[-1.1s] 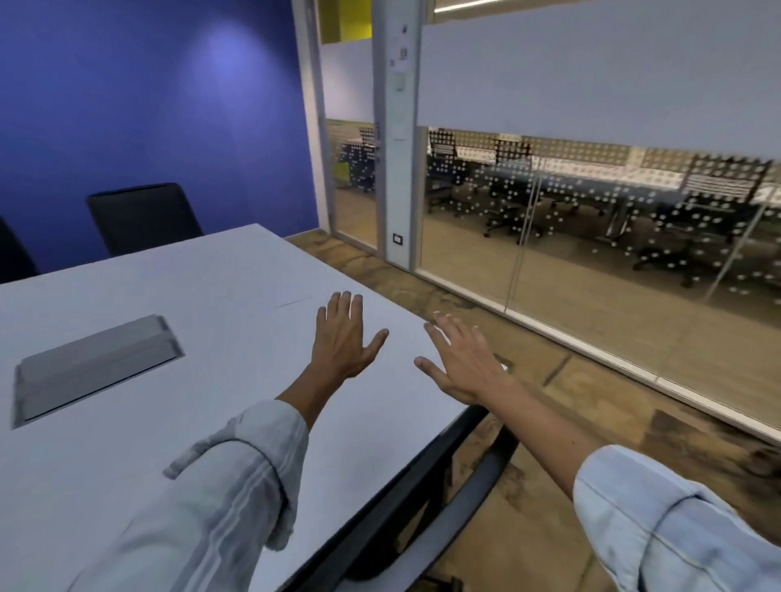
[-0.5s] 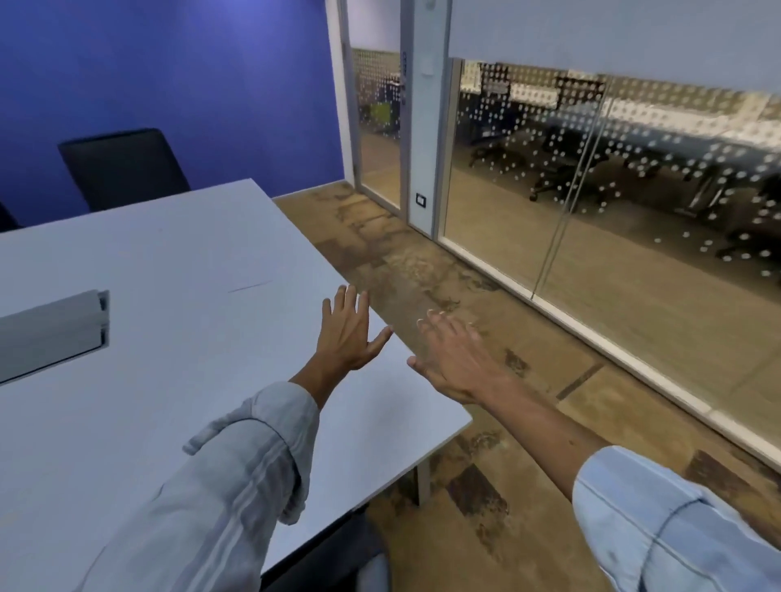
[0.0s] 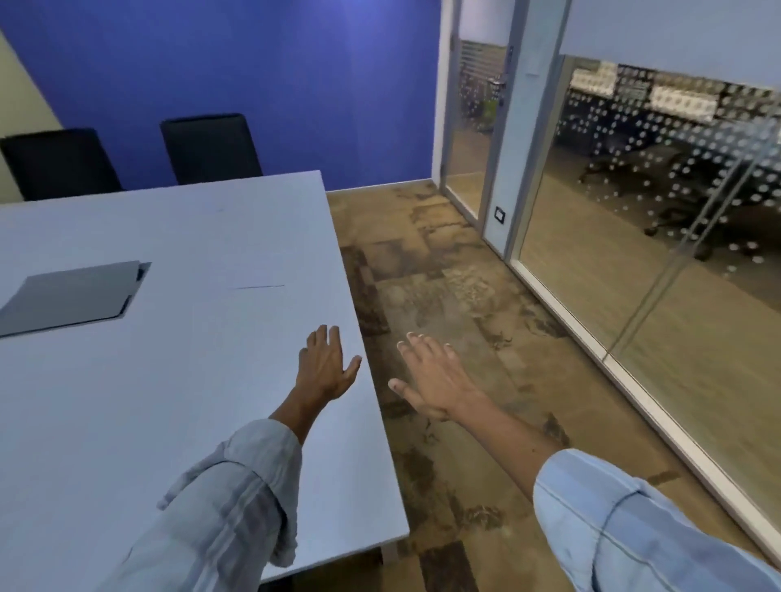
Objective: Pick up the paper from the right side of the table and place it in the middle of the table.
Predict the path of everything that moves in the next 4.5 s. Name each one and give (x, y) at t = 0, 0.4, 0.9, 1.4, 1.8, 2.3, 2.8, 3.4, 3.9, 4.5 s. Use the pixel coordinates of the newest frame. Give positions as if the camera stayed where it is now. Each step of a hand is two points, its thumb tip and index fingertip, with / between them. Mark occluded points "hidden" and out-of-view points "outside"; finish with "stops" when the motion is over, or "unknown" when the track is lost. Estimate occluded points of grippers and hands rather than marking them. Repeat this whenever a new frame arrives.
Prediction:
white sheet of paper: (248, 266) (248, 266) (248, 266) (248, 266) (252, 264) (243, 271) (179, 347) outside outside outside
left hand: (360, 355)/(335, 328) (343, 336)/(317, 326) (309, 304)/(286, 304) (272, 266)/(253, 277) (266, 263)/(251, 284) (246, 289)/(247, 287) (166, 378)/(167, 371) outside outside outside
right hand: (392, 377)/(404, 341) (383, 331)/(382, 310) (327, 274)/(320, 265) (286, 257)/(280, 252) (277, 253)/(277, 254) (278, 264)/(274, 271) (211, 310)/(202, 319) outside outside outside

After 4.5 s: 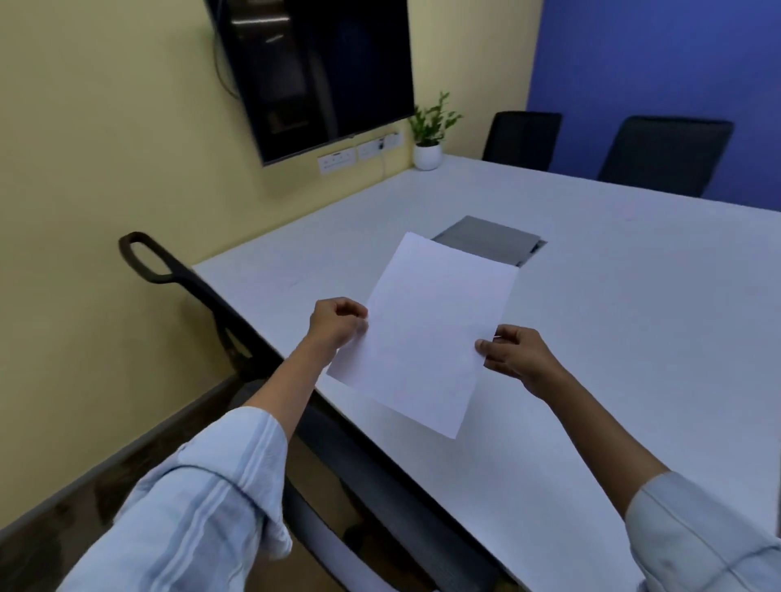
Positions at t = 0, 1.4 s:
white sheet of paper: (425, 330) (454, 400)
left hand: (363, 330)/(366, 317) (413, 388)/(410, 381)
right hand: (476, 345)/(478, 343) (488, 416)/(506, 415)

